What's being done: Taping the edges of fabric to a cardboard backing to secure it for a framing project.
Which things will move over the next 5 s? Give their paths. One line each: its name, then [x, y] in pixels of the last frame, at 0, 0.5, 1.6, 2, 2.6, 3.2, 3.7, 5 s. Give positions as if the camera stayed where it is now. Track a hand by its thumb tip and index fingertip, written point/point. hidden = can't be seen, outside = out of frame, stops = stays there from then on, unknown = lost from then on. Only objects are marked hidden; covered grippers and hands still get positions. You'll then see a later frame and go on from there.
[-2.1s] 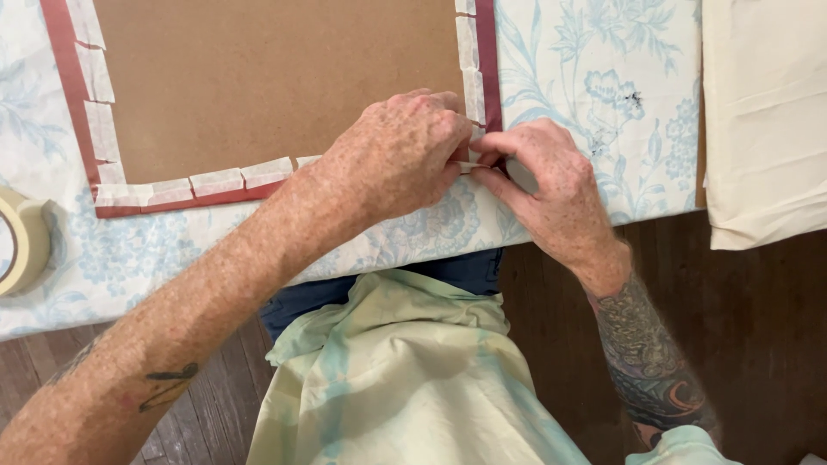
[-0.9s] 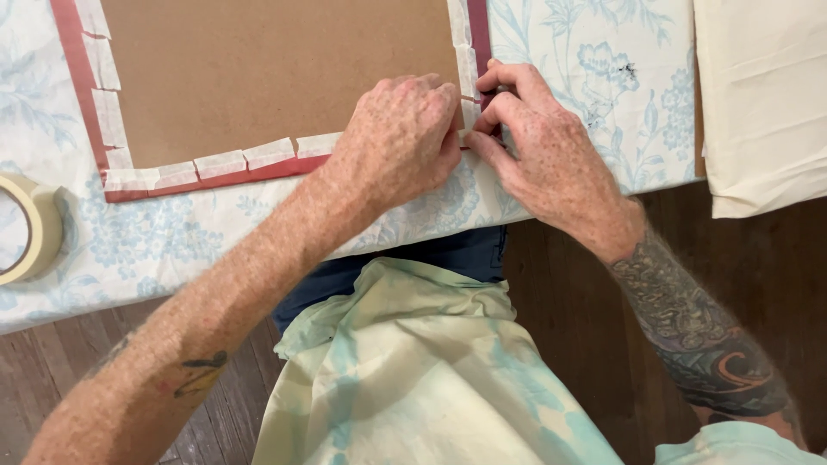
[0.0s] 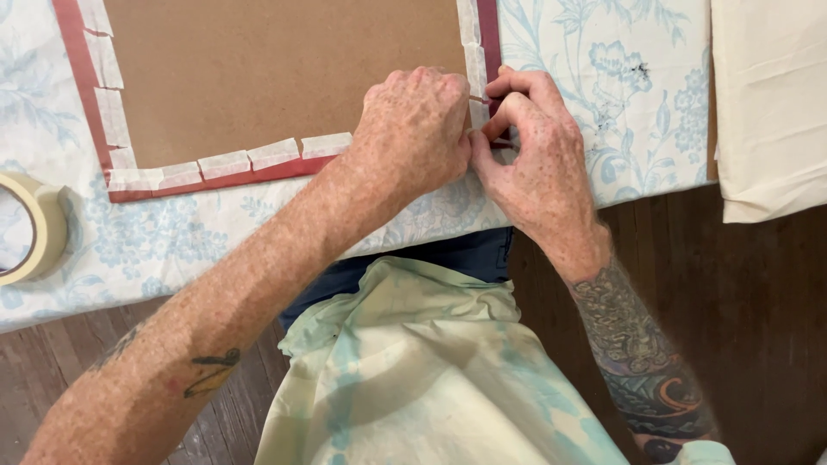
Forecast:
left hand: [452, 127]/[445, 125] [470, 137]/[447, 92] [453, 141]/[446, 127] [446, 133]/[441, 124] [424, 127]/[436, 107] [438, 203]/[420, 151] [452, 213]/[430, 145] [481, 206]/[452, 138]
right hand: [477, 134]/[491, 142] [476, 137]/[489, 143] [512, 139]/[491, 134] [514, 125]/[501, 117] [493, 129]/[487, 129] [441, 137]/[452, 137] [465, 129]/[473, 128] [465, 134]/[479, 131]

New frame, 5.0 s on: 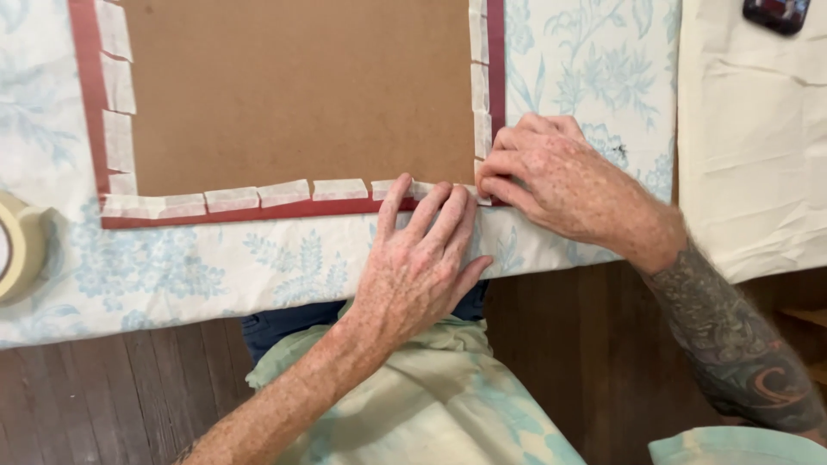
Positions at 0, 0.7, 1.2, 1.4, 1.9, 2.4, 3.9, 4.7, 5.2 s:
roll of masking tape: [10, 247] [10, 247] [10, 247] [10, 247] [19, 320] outside [8, 233] [165, 225] [165, 225]
short strip of masking tape: hidden hidden hidden hidden hidden [95, 306] [459, 315] [526, 217] [522, 231]
left hand: [489, 256]/[470, 192] [411, 296]/[383, 259] [129, 320]/[88, 300] [30, 307]/outside [56, 359]/[31, 333] [80, 329]/[49, 287] [48, 222]/[15, 270] [518, 225]/[517, 228] [524, 206]/[531, 194]
right hand: [479, 188]/[490, 185] [475, 190]/[483, 193] [395, 177]/[399, 172] [302, 175]/[289, 159] [48, 337]/[5, 294] [117, 294]/[110, 271] [455, 327]/[468, 313] [526, 224]/[544, 219] [529, 235]/[540, 233]

